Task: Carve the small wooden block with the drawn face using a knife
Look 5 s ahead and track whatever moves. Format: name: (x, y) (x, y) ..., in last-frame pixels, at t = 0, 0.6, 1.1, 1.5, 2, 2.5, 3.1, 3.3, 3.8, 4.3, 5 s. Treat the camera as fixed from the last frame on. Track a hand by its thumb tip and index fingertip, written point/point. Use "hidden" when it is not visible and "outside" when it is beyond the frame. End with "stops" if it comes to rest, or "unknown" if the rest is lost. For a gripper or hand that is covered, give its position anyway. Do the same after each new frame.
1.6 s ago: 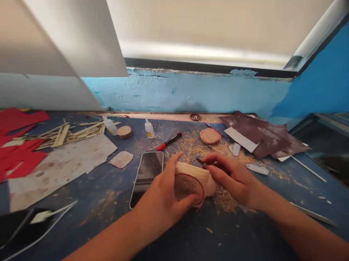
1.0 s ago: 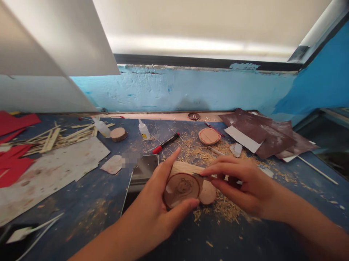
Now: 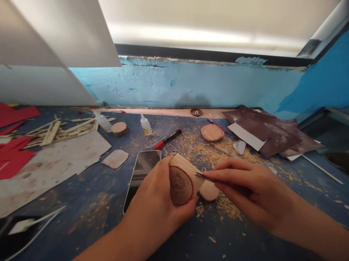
wooden block with drawn face: (184, 181) (187, 179) (202, 189) (186, 179) (189, 179) (195, 182) (196, 181) (193, 182) (191, 187) (195, 192) (197, 182)
small wooden-handled carving knife: (217, 181) (212, 177) (204, 169) (205, 175) (205, 174) (205, 168) (199, 175) (201, 171) (211, 165) (217, 151) (228, 159)
left hand: (190, 192)/(180, 161) (190, 193)/(182, 163) (189, 200)/(198, 173) (190, 193)/(178, 158) (189, 194)/(183, 162) (190, 195)/(189, 164) (190, 195)/(190, 165) (189, 195)/(187, 164) (192, 203)/(189, 164) (180, 209)/(203, 174) (194, 204)/(193, 164)
right hand: (222, 188)/(202, 177) (218, 182)/(201, 176) (217, 181)/(202, 165) (220, 182)/(205, 177) (216, 180)/(202, 174) (220, 179)/(208, 171) (213, 188)/(199, 178) (216, 186)/(202, 177) (220, 175)/(207, 164) (223, 159)/(225, 156) (223, 154)/(231, 160)

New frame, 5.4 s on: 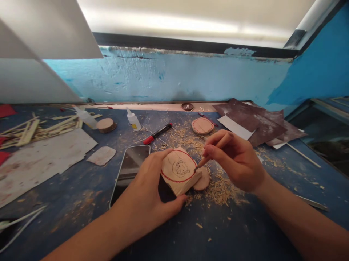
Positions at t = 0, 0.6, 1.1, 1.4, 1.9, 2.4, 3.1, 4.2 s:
small wooden-handled carving knife: (213, 151) (211, 168) (210, 172) (206, 172) (201, 173) (212, 175) hidden (209, 172)
left hand: (179, 191)/(177, 153) (182, 189)/(168, 141) (183, 189)/(173, 141) (182, 190)/(168, 140) (183, 185)/(178, 146) (188, 184)/(184, 150) (189, 183)/(184, 151) (190, 186)/(177, 139)
right hand: (208, 150)/(216, 159) (228, 143)/(219, 157) (230, 151)/(222, 181) (222, 162)/(202, 183) (224, 153)/(221, 179) (232, 129)/(251, 179) (213, 138)/(225, 177) (223, 136)/(237, 174)

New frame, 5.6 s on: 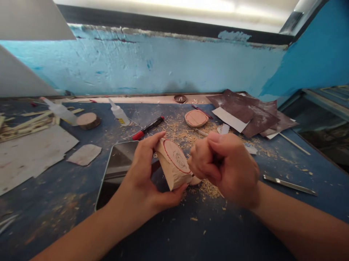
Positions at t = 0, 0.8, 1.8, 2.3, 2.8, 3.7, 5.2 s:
right hand: (208, 131)/(223, 178) (202, 134)/(222, 178) (202, 137)/(221, 176) (204, 139)/(222, 178) (202, 139)/(220, 181) (196, 143)/(217, 185) (201, 137)/(220, 174)

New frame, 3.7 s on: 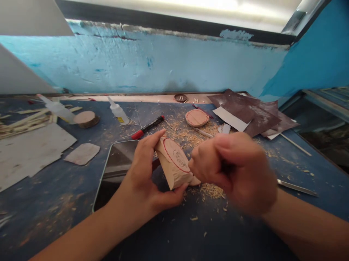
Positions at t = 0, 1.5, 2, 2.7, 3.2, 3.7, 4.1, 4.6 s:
wooden block with drawn face: (174, 162) (174, 160) (173, 160) (173, 159) (172, 160) (173, 173) (167, 150) (165, 156)
left hand: (183, 182)/(166, 133) (181, 182)/(167, 132) (180, 180)/(166, 132) (180, 181)/(168, 130) (174, 184)/(162, 132) (164, 152)/(166, 148) (149, 148)/(148, 137) (158, 150)/(147, 152)
right hand: (199, 143)/(221, 186) (204, 136)/(223, 175) (200, 134)/(216, 173) (197, 134)/(212, 173) (212, 138)/(225, 175) (214, 138)/(228, 173) (227, 121)/(236, 164) (221, 116)/(223, 158)

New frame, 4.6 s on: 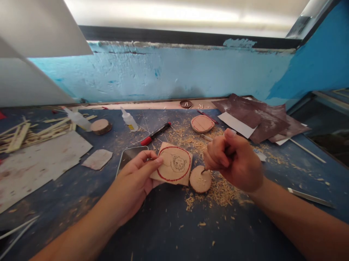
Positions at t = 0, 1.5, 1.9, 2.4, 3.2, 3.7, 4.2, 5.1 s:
wooden block with drawn face: (173, 164) (181, 167) (182, 170) (185, 171) (183, 170) (186, 170) (187, 172) (186, 173)
small wooden-handled carving knife: (205, 170) (207, 176) (211, 175) hidden hidden (211, 175) (212, 178) hidden
left hand: (167, 158)/(157, 160) (186, 185)/(168, 144) (184, 190)/(173, 152) (187, 193)/(181, 154) (184, 191)/(182, 153) stops
right hand: (227, 127)/(230, 167) (224, 142)/(229, 181) (238, 126)/(243, 174) (217, 127)/(228, 170) (215, 133)/(227, 175) (222, 128)/(233, 173) (218, 130)/(231, 176) (218, 141)/(232, 186)

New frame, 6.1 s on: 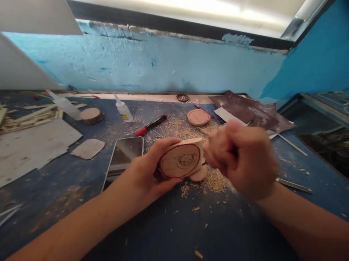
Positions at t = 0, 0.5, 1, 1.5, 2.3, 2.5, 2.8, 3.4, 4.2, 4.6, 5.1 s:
right hand: (214, 124)/(226, 167) (218, 121)/(230, 162) (217, 119)/(227, 162) (213, 127)/(226, 168) (211, 127)/(223, 167) (209, 127)/(222, 166) (212, 128)/(225, 166) (209, 126)/(218, 166) (204, 132)/(213, 170) (224, 118)/(225, 164) (221, 114)/(229, 160)

